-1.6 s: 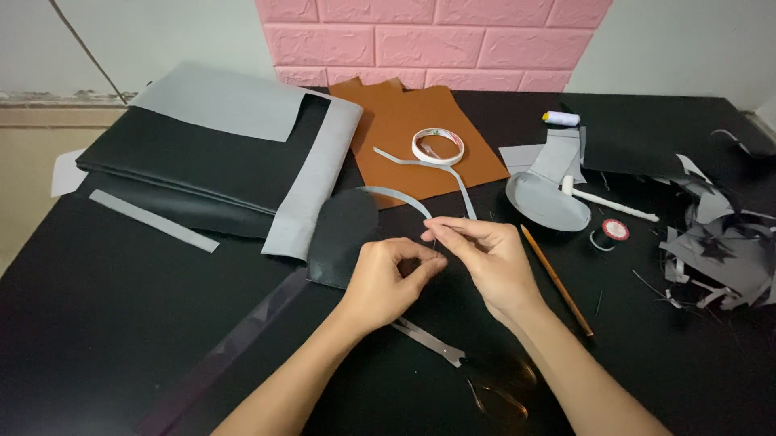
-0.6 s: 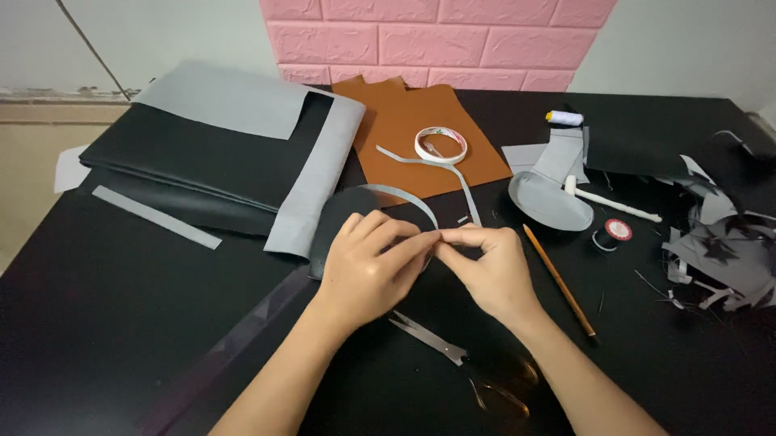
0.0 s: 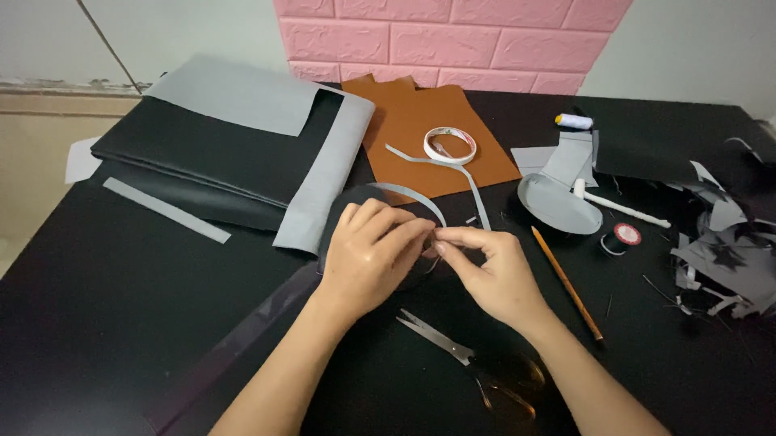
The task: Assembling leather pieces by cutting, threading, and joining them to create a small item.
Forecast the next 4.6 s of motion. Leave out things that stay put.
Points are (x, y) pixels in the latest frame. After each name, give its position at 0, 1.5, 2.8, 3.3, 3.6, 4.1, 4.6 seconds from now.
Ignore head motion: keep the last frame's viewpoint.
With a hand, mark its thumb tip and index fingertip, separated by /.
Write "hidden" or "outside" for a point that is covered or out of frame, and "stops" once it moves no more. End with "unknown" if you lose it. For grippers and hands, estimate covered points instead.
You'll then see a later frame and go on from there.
left hand: (423, 232)/(430, 225) (427, 233)/(435, 227) (439, 248)/(432, 211) (449, 253)/(434, 220) (453, 256)/(433, 228) (438, 232)/(428, 231) (430, 238)/(437, 228)
right hand: (440, 248)/(425, 236) (447, 240)/(436, 227) (443, 238)/(437, 226) (442, 240)/(438, 226) (443, 237)/(439, 223) (446, 232)/(445, 220) (449, 238)/(443, 227)

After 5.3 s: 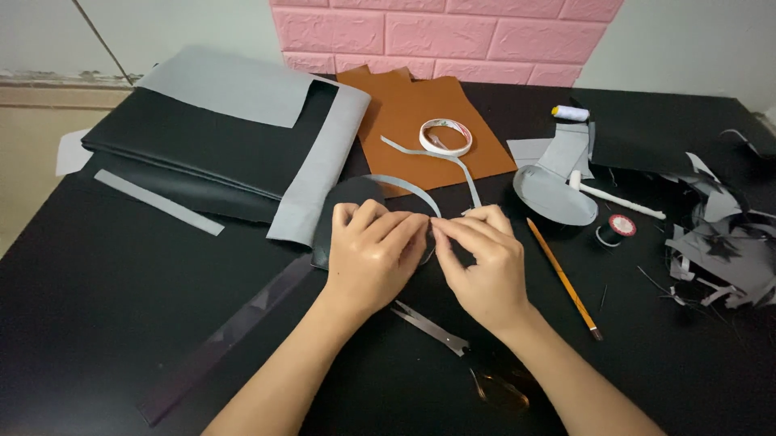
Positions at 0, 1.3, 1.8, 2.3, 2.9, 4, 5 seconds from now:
left hand: (421, 224)/(425, 219) (446, 241)/(453, 246) (452, 249)/(462, 251) (448, 254)/(454, 256) (445, 257)/(450, 257) (435, 244)/(434, 210) (429, 224)/(428, 235)
right hand: (440, 231)/(430, 221) (441, 226)/(439, 211) (441, 226)/(437, 213) (439, 230)/(437, 212) (441, 220)/(435, 210) (453, 215)/(466, 186) (519, 365)/(491, 340)

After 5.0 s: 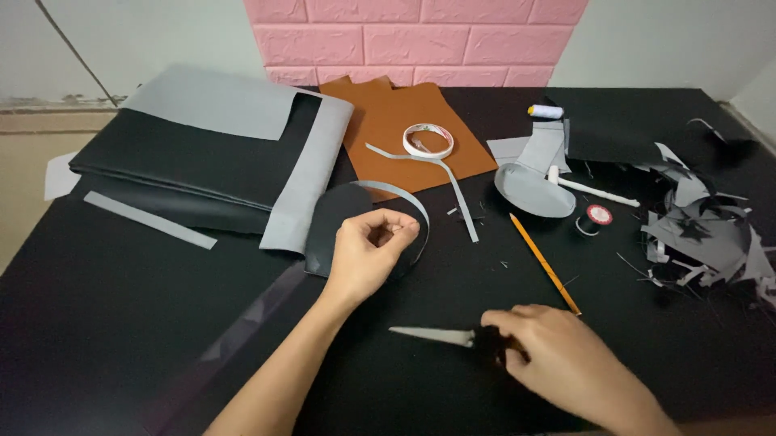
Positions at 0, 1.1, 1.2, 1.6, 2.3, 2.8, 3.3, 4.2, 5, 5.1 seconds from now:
scissors with amber handles: (473, 339) (453, 276) (454, 277) (457, 276) (519, 234) (524, 242) stops
sewing needle with black thread: (418, 226) (425, 233) (425, 234) (426, 235) hidden hidden hidden (451, 247) (424, 230) (421, 231)
left hand: (415, 224)/(415, 236) (422, 232)/(424, 241) (423, 234)/(425, 241) (424, 235)/(426, 241) (398, 217)/(407, 222) (411, 231)/(418, 234) (402, 225)/(410, 235) (446, 253)/(454, 252) (434, 237)/(433, 256) (433, 242)/(428, 261)
right hand: (510, 355)/(482, 333) (447, 301)/(447, 309) (448, 303)/(442, 303) (459, 309)/(444, 280) (540, 250)/(521, 234) (545, 249)/(529, 241) (559, 282)/(551, 292) (465, 242)/(458, 240) (423, 222)/(422, 244) (424, 226)/(418, 240)

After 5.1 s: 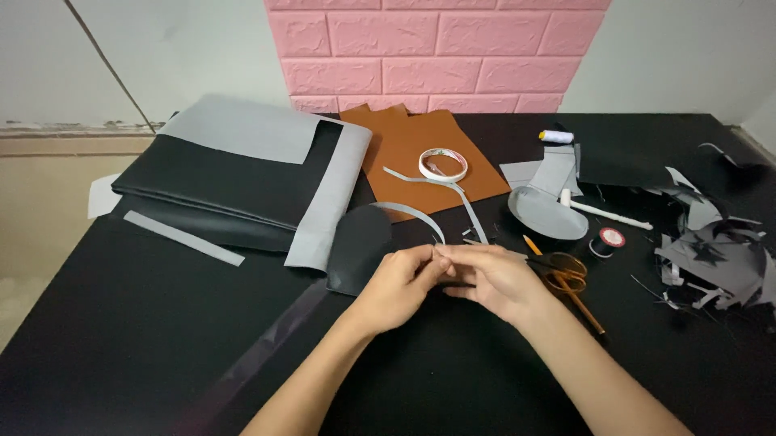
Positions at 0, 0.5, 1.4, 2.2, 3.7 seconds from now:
rounded black leather piece with grey-backed strip: (369, 245) (369, 245) (369, 245) (398, 252) (426, 244)
sewing needle with black thread: (438, 251) (434, 236) hidden (460, 213) (424, 231)
left hand: (449, 261)/(445, 280) (433, 240)/(436, 279) (397, 220)/(397, 212) (391, 261)/(383, 247) (415, 235)/(417, 232)
right hand: (441, 246)/(435, 259) (460, 203)/(457, 210) (536, 182)/(539, 187) (462, 214)/(454, 219) (439, 231)/(428, 229)

